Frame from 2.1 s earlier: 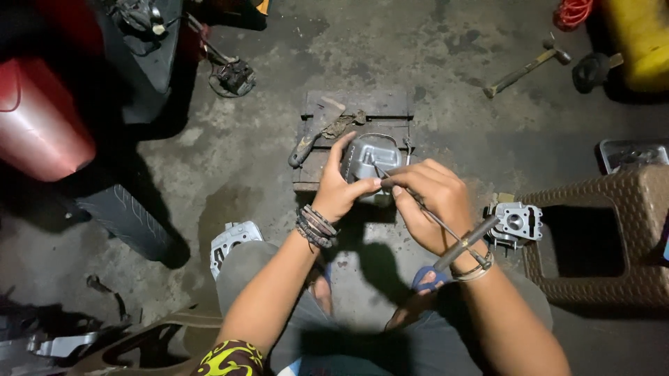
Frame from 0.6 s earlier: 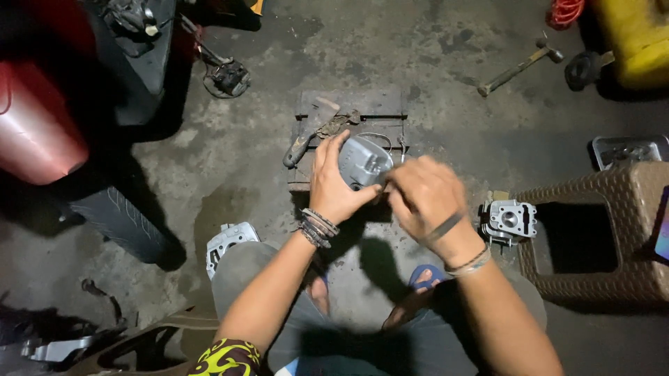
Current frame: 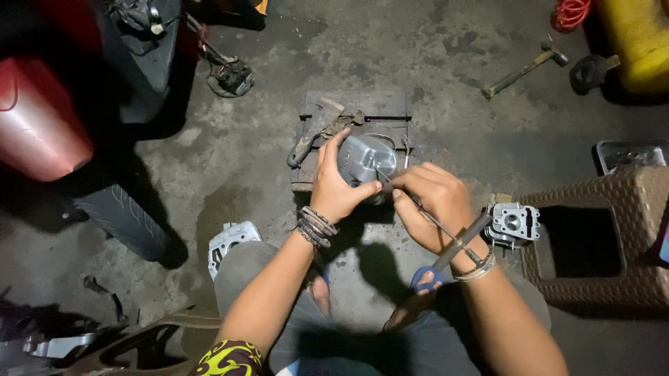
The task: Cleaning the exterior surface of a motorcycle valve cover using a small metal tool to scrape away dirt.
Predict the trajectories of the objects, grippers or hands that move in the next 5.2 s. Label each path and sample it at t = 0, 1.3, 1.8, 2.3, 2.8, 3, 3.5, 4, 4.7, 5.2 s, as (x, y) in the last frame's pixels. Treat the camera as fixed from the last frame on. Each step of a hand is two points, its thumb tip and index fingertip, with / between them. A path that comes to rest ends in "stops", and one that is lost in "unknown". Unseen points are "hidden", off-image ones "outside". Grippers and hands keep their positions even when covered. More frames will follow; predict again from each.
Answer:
grey metal valve cover: (367, 162) (365, 160) (367, 161) (365, 166) (370, 168) (372, 168) (374, 167) (367, 161) (354, 156) (358, 158)
metal T-handle tool with small blue pick: (435, 220) (430, 229) (440, 221) (450, 220) (452, 223) (449, 224) (431, 232) (442, 225) (417, 228) (442, 224)
left hand: (381, 187)/(350, 127) (381, 187)/(346, 128) (384, 185)/(344, 129) (381, 186)/(345, 131) (378, 187)/(351, 133) (376, 189)/(359, 139) (382, 201)/(364, 138) (382, 193)/(350, 129) (374, 186)/(367, 132) (380, 186)/(352, 126)

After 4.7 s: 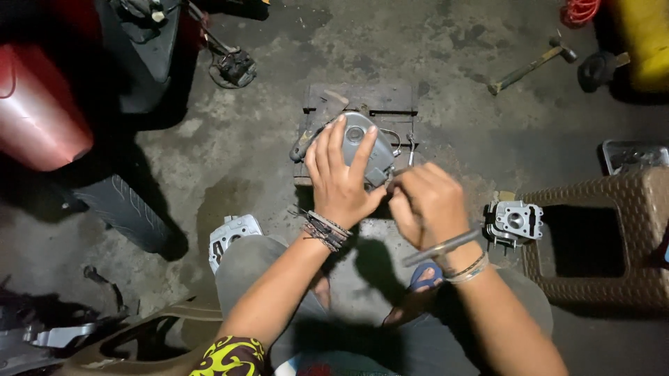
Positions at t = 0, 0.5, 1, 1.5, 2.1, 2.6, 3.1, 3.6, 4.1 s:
metal T-handle tool with small blue pick: (424, 226) (451, 222) (457, 221) (456, 224) (448, 224) (437, 223) (440, 224) stops
left hand: (380, 181)/(376, 126) (387, 182)/(361, 119) (387, 181)/(353, 119) (385, 181)/(364, 122) (383, 183)/(363, 123) (383, 183)/(364, 122) (381, 183)/(362, 120) (381, 184)/(364, 123) (381, 185)/(366, 125)
right hand: (396, 188)/(393, 194) (409, 185)/(399, 194) (416, 183)/(405, 194) (415, 182)/(408, 188) (416, 176)/(408, 179) (406, 184)/(400, 190) (404, 186)/(397, 193) (408, 182)/(402, 187) (412, 177)/(407, 181)

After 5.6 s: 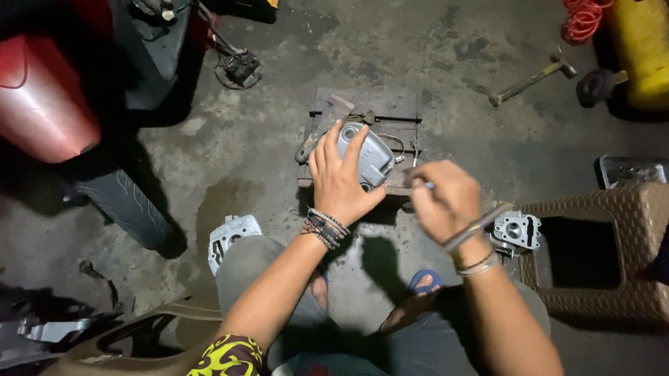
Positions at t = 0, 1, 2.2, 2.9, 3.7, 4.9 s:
metal T-handle tool with small blue pick: (452, 212) (456, 220) (438, 232) (442, 226) (444, 227) (464, 225)
left hand: (382, 185)/(366, 125) (386, 180)/(354, 124) (390, 188)/(362, 125) (390, 185)/(359, 122) (386, 180)/(355, 120) (388, 180)/(353, 121)
right hand: (416, 179)/(408, 181) (420, 175)/(409, 170) (419, 187)/(410, 173) (416, 190)/(403, 189) (410, 190)/(401, 193) (434, 175)/(422, 172)

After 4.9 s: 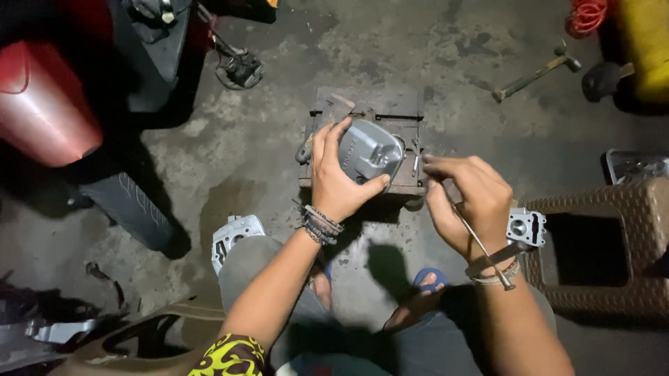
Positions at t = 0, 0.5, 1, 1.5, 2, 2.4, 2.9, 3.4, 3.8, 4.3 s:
grey metal valve cover: (370, 153) (371, 152) (369, 152) (372, 162) (373, 164) (376, 165) (371, 160) (372, 157) (373, 161) (358, 157)
metal T-handle tool with small blue pick: (464, 223) (443, 227) (442, 228) (450, 228) (453, 220) (454, 230) (455, 222) (446, 212) (465, 209) (443, 222)
left hand: (387, 179)/(351, 119) (388, 180)/(352, 118) (387, 180)/(352, 119) (385, 181)/(353, 125) (385, 183)/(356, 128) (386, 181)/(359, 129) (388, 190)/(359, 128) (381, 189)/(390, 134) (376, 194)/(391, 141) (375, 185)/(365, 124)
right hand: (434, 173)/(422, 171) (410, 191)/(402, 185) (414, 188)/(400, 183) (415, 185)/(405, 180) (427, 169)/(416, 163) (417, 184)/(407, 178) (426, 171)/(415, 163) (411, 190)/(405, 184) (429, 183)/(427, 180) (418, 177)/(409, 173)

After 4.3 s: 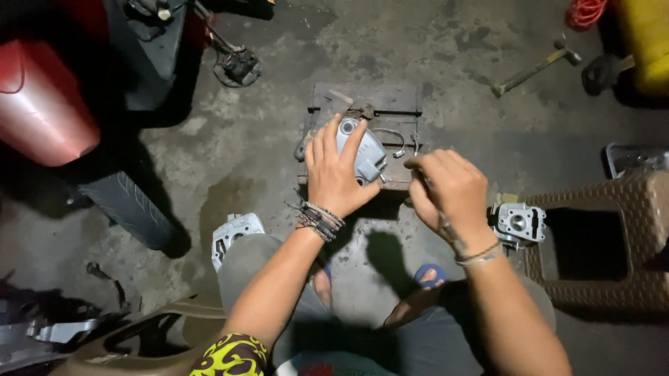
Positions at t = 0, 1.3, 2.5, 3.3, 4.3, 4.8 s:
grey metal valve cover: (358, 153) (366, 155) (373, 156) stops
metal T-handle tool with small blue pick: (443, 217) (449, 213) (437, 218) (443, 198) (448, 207) (440, 212)
left hand: (375, 181)/(364, 120) (381, 175)/(348, 115) (387, 181)/(358, 119) stops
right hand: (418, 171)/(409, 168) (422, 162)/(408, 155) (401, 178)/(391, 169) (416, 160)/(406, 155) (415, 169)/(405, 165) (410, 172)/(400, 166)

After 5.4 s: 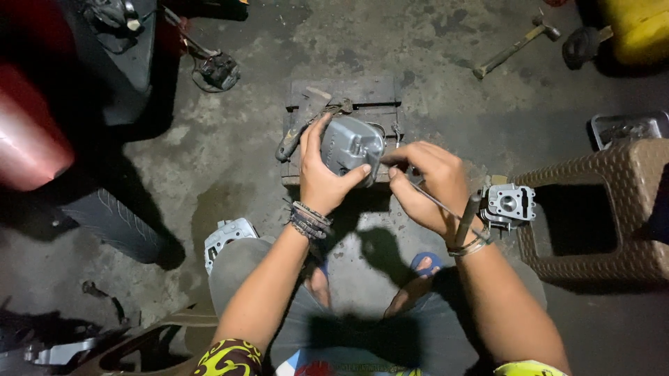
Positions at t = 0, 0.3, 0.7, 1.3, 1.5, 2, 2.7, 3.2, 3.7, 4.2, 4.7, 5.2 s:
grey metal valve cover: (351, 149) (351, 146) (347, 140) (340, 138) (340, 136) (343, 139) (343, 142) (341, 146) (339, 145) (346, 150) (342, 142) (319, 135)
metal T-handle tool with small blue pick: (434, 200) (431, 203) (436, 194) (433, 197) (431, 201) (425, 210) (421, 212) (407, 216) (422, 206) (446, 195) (448, 184) (419, 193)
left hand: (369, 169)/(330, 112) (370, 169)/(329, 110) (366, 165)/(317, 108) (363, 161)/(308, 109) (364, 162)/(310, 108) (367, 165)/(323, 112) (367, 169)/(330, 108) (362, 175)/(350, 120) (364, 171)/(330, 113) (363, 168)/(321, 114) (295, 144)/(320, 130) (269, 140)/(302, 125)
right hand: (395, 166)/(384, 164) (393, 169)/(380, 169) (398, 162)/(387, 158) (399, 160)/(387, 158) (395, 165)/(385, 164) (386, 171)/(373, 174) (383, 175)/(371, 177) (387, 169)/(390, 168) (384, 182)/(375, 182) (399, 172)/(390, 167) (415, 157)/(406, 143) (388, 167)/(384, 153)

